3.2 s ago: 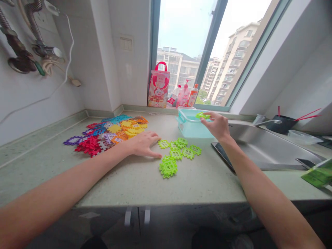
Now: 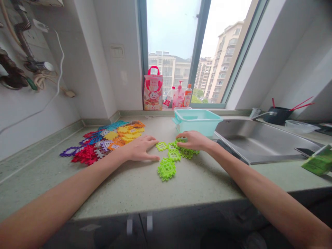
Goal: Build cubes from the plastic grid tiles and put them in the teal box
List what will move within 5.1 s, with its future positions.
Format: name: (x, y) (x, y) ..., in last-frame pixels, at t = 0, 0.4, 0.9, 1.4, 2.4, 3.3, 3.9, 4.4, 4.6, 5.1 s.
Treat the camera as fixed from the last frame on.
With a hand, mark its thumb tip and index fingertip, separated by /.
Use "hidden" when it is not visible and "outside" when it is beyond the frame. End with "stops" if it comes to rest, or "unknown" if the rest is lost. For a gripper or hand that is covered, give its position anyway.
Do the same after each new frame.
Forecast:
bunch of green grid tiles: (182, 141) (179, 141) (178, 144) (172, 145) (161, 144) (195, 117) hidden hidden hidden hidden
right hand: (178, 143)/(176, 140) (177, 143)/(175, 138) (175, 146)/(175, 141) (170, 149)/(166, 141) (161, 150)/(155, 142) (189, 118)/(192, 119) (192, 114)/(195, 113) (176, 135)/(169, 129) (177, 142)/(173, 140) (170, 184)/(160, 166)

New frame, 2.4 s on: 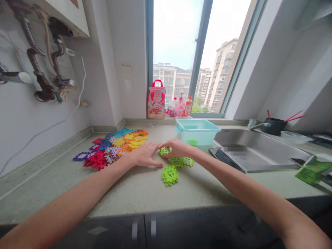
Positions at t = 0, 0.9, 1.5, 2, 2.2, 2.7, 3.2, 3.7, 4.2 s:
bunch of green grid tiles: (165, 151) (196, 126) hidden hidden hidden hidden hidden hidden hidden
thick stack of green grid tiles: (170, 175) (170, 175) (170, 175) (170, 175) (170, 175) (171, 174) (172, 170) (174, 169) (178, 157)
right hand: (164, 156)/(159, 149) (190, 127)/(193, 128) (193, 124)/(196, 123) (179, 142)/(172, 137) (179, 149)/(176, 147) (174, 187)/(165, 171) (174, 179)/(164, 170) (175, 180)/(166, 170) (176, 162)/(170, 155)

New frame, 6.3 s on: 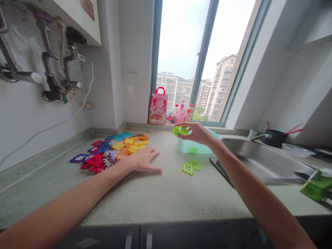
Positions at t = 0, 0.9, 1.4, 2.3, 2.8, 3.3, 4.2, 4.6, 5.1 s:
few green grid tiles: (191, 167) (191, 167) (191, 167) (191, 167) (188, 169) (192, 166) (176, 170) (175, 158) (171, 160)
left hand: (162, 173)/(160, 154) (162, 173)/(160, 154) (162, 173)/(160, 154) (162, 173)/(161, 155) (162, 174)/(161, 154) (161, 171)/(160, 153) (150, 150)/(145, 147) (129, 134)/(127, 134) (113, 140)/(116, 137)

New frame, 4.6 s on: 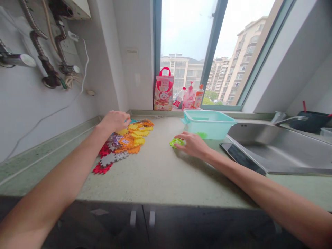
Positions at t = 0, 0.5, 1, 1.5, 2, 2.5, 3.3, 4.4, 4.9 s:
few green grid tiles: (177, 143) (174, 145) (207, 116) hidden hidden hidden hidden hidden hidden
yellow grid tile: (122, 131) (122, 131) (122, 131) (122, 131) (121, 128) (159, 147) hidden hidden hidden
bunch of yellow grid tiles: (139, 137) (139, 137) (139, 137) (139, 137) (139, 137) (139, 137) (143, 140) (138, 144) (152, 142)
left hand: (131, 120)/(129, 121) (115, 126)/(119, 123) (112, 125)/(117, 125) (118, 127)/(120, 123) (127, 132)/(121, 128) (137, 147)/(137, 139) (132, 151)/(137, 138) (134, 153)/(133, 146) (127, 148)/(128, 143)
right hand: (175, 144)/(174, 140) (172, 147)/(168, 143) (203, 116)/(204, 115) (206, 111)/(215, 91) (164, 148)/(160, 144) (160, 153)/(156, 140) (143, 152)/(136, 145) (137, 152)/(141, 150) (151, 148)/(146, 138)

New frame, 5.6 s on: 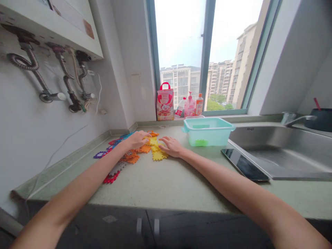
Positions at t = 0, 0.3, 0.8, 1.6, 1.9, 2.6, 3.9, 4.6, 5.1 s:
bunch of yellow grid tiles: (158, 151) (158, 151) (160, 151) (160, 151) (161, 155) (162, 152) (175, 157) stops
left hand: (148, 140)/(151, 139) (146, 139)/(146, 137) (150, 137)/(152, 136) (150, 143)/(149, 145) (147, 142)/(150, 140) (157, 144)/(158, 140) (168, 152)/(169, 149) (154, 152)/(161, 151) (150, 155)/(149, 151)
right hand: (159, 146)/(158, 141) (160, 146)/(159, 141) (162, 143)/(162, 138) (161, 145)/(161, 139) (161, 148)/(161, 146) (163, 141)/(163, 137) (173, 144)/(169, 143) (180, 152)/(178, 150) (174, 153)/(170, 152)

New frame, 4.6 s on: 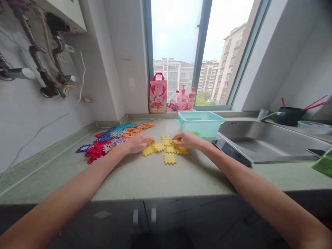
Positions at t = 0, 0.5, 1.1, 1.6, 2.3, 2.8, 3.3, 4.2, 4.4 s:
bunch of yellow grid tiles: (172, 147) (171, 148) (174, 147) (173, 146) (171, 144) (170, 144) (167, 149) (165, 156) (164, 157)
small stack of yellow grid tiles: (148, 149) (144, 145) (147, 147) (158, 146) (156, 144) (154, 144) (154, 142) (159, 144) (159, 145)
left hand: (149, 144)/(155, 144) (144, 148)/(143, 144) (147, 152)/(148, 145) (162, 152)/(162, 143) (159, 148)/(155, 141) (157, 148)/(155, 143) (156, 147)/(155, 139) (160, 151)/(162, 141) (160, 150)/(161, 142)
right hand: (174, 144)/(173, 142) (169, 145)/(165, 144) (171, 147)/(170, 142) (170, 144)/(168, 141) (169, 143)/(169, 141) (169, 144)/(170, 142) (166, 149)/(164, 147) (177, 155)/(171, 151) (169, 159)/(169, 153)

